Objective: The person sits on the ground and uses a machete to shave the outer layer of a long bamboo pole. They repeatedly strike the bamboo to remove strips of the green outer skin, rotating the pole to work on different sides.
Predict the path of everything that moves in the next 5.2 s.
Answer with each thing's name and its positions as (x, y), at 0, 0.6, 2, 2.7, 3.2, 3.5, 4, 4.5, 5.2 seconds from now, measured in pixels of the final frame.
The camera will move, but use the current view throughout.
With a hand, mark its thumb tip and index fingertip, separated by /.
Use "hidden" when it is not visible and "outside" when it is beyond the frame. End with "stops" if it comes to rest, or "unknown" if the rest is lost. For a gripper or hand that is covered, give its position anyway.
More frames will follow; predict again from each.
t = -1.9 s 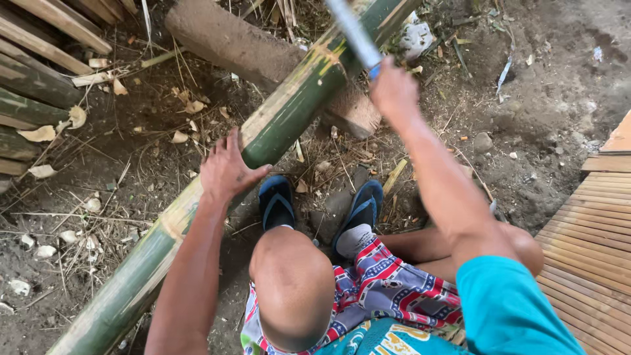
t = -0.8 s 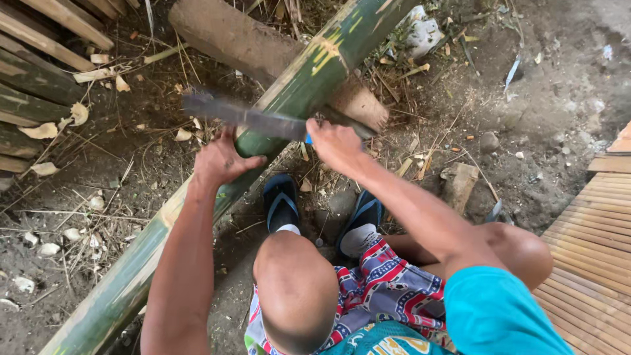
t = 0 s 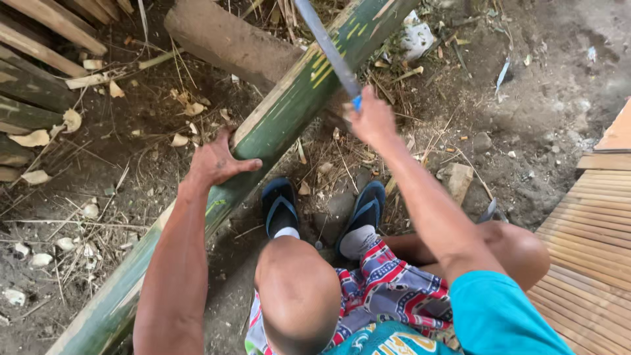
machete with blue handle: (335, 59) (290, 75) (294, 112) (315, 72) (340, 47) (280, 111) (363, 40) (308, 72) (313, 61)
long green bamboo pole: (235, 158) (243, 173) (236, 181) (235, 179) (233, 171) (243, 163) (237, 165) (235, 171) (224, 167)
left hand: (258, 167)/(228, 126) (251, 167)/(235, 148) (266, 191)/(226, 149) (263, 192)/(225, 149) (262, 186)/(224, 143) (259, 185)/(224, 143) (259, 183)/(222, 140) (256, 183)/(222, 142) (262, 180)/(226, 136)
right hand: (352, 114)/(364, 105) (305, 138)/(326, 122) (332, 134)/(348, 123) (331, 107)/(351, 110) (349, 83)/(371, 82) (317, 125)/(339, 117) (357, 73)/(372, 81) (319, 115)/(342, 113) (324, 98)/(344, 99)

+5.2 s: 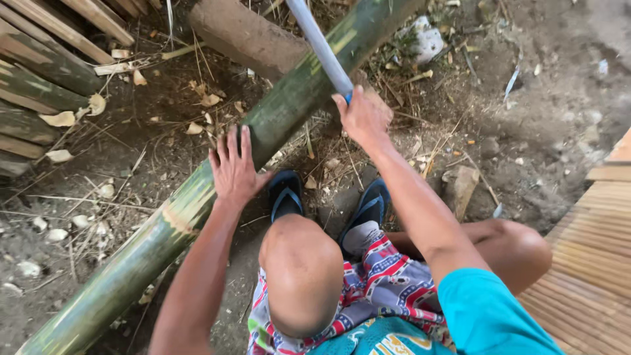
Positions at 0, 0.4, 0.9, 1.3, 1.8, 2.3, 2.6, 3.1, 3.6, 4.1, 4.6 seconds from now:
machete with blue handle: (327, 59) (267, 122) (325, 55) (269, 117) (318, 53) (350, 44) (277, 85) (263, 121) (290, 75) (359, 50) (319, 64)
left hand: (273, 172)/(241, 127) (269, 168)/(228, 130) (268, 168)/(228, 130) (267, 165)/(226, 126) (265, 165)/(225, 125) (264, 163)/(224, 122) (263, 164)/(227, 126) (262, 160)/(221, 125) (261, 154)/(229, 119) (276, 172)/(239, 130) (270, 172)/(233, 134)
right hand: (336, 95)/(355, 98) (304, 138)/(324, 124) (339, 84)/(361, 85) (300, 141)/(322, 131) (335, 85)/(352, 90) (356, 81)/(366, 92) (302, 122)/(324, 123) (311, 134)/(324, 121) (311, 110)/(334, 98) (371, 101)/(387, 101) (323, 111)/(346, 109)

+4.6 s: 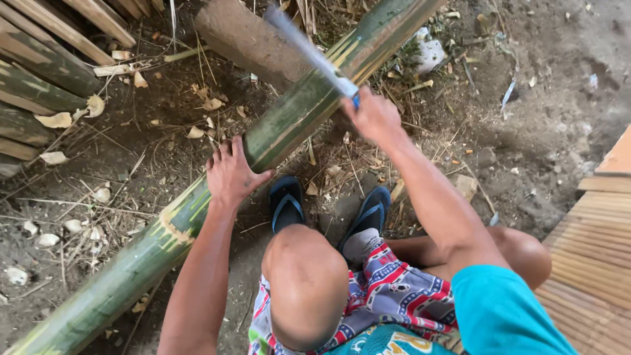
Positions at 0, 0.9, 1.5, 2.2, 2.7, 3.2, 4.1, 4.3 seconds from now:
machete with blue handle: (323, 67) (300, 86) (378, 32) (338, 50) (331, 51) (354, 52) (323, 117) (299, 93)
long green bamboo pole: (242, 163) (237, 161) (237, 159) (236, 154) (253, 160) (259, 153) (244, 161) (206, 184)
left hand: (271, 174)/(234, 135) (267, 173)/(231, 134) (267, 171)/(228, 130) (263, 168)/(226, 130) (264, 151)/(237, 132) (267, 109)/(263, 120) (241, 131)/(232, 141) (171, 183)/(150, 191)
right hand: (326, 115)/(349, 113) (316, 130)/(339, 126) (380, 65)/(393, 79) (356, 96)/(373, 104) (328, 106)/(350, 101) (326, 99)/(345, 102) (291, 123)/(293, 133) (264, 157)/(275, 153)

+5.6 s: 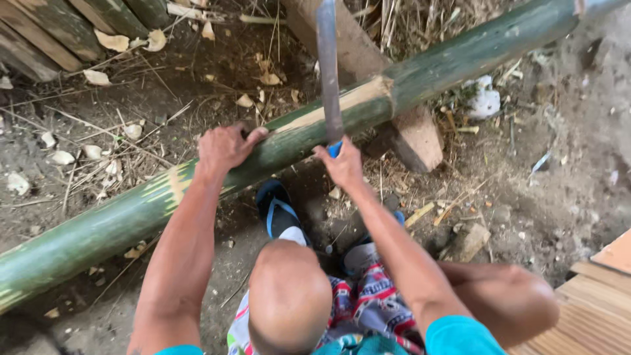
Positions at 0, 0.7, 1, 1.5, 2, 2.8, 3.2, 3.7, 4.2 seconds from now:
machete with blue handle: (330, 94) (310, 112) (348, 90) (319, 103) (343, 96) (362, 87) (369, 86) (427, 74) (374, 89)
long green bamboo pole: (294, 135) (285, 151) (288, 148) (282, 146) (276, 146) (274, 146) (272, 149) stops
left hand: (264, 136)/(241, 135) (282, 182)/(257, 131) (282, 180)/(257, 130) (278, 178)/(255, 128) (275, 177)/(253, 129) (276, 175)/(253, 126) (277, 178)/(255, 128) (273, 174)/(252, 125) (268, 171)/(249, 125)
right hand: (315, 148)/(329, 144) (340, 150)/(357, 142) (363, 133)/(381, 134) (338, 145)/(356, 141) (357, 139)/(375, 140) (371, 131)/(389, 131) (375, 132)/(393, 137) (415, 116)/(431, 122) (381, 136)/(394, 144)

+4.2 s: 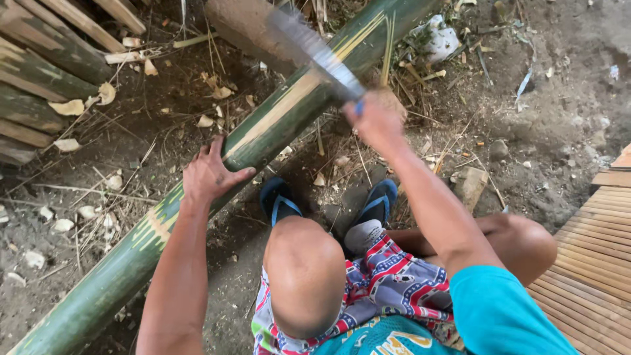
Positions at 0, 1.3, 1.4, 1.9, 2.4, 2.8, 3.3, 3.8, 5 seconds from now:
machete with blue handle: (326, 64) (270, 115) (336, 57) (309, 75) (362, 67) (360, 76) (307, 97) (298, 131) (369, 64)
long green bamboo pole: (245, 151) (246, 141) (244, 143) (244, 143) (244, 149) (277, 166) (265, 165) stops
left hand: (251, 174)/(220, 136) (264, 161)/(226, 121) (264, 161)/(225, 120) (259, 162)/(225, 123) (261, 166)/(232, 132) (288, 171)/(271, 144) (284, 182)/(255, 136) stops
right hand: (347, 107)/(363, 112) (303, 143)/(322, 128) (342, 92)/(358, 99) (311, 119)/(332, 117) (355, 106)/(369, 109) (351, 123)/(379, 118) (330, 143)/(345, 136) (349, 148)/(355, 143) (385, 111)/(398, 107)

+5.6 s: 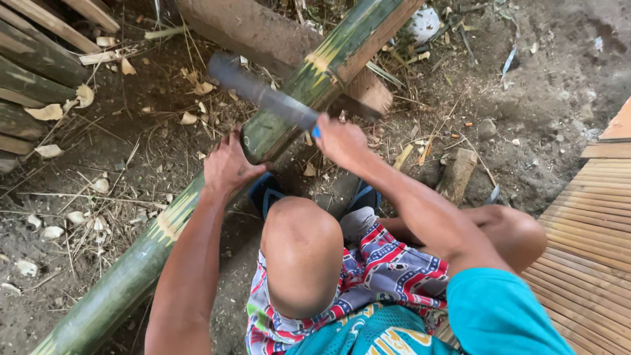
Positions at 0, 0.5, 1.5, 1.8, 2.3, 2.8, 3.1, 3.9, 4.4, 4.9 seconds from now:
machete with blue handle: (275, 104) (274, 96) (262, 130) (277, 85) (292, 71) (266, 106) (304, 65) (311, 63) (339, 39) (294, 83)
left hand: (269, 170)/(236, 127) (266, 168)/(235, 125) (259, 163)/(231, 122) (259, 165)/(230, 126) (257, 164)/(232, 128) (254, 163)/(230, 125) (260, 164)/(246, 136) (276, 167)/(239, 126) (275, 166)/(239, 123) (271, 162)/(235, 125)
right hand: (327, 131)/(334, 124) (318, 131)/(327, 117) (322, 134)/(325, 127) (322, 126)/(328, 116) (333, 112)/(335, 119) (322, 119)/(325, 114) (324, 118)/(346, 106) (348, 99)/(354, 95) (368, 80)/(377, 75) (336, 122)/(339, 114)

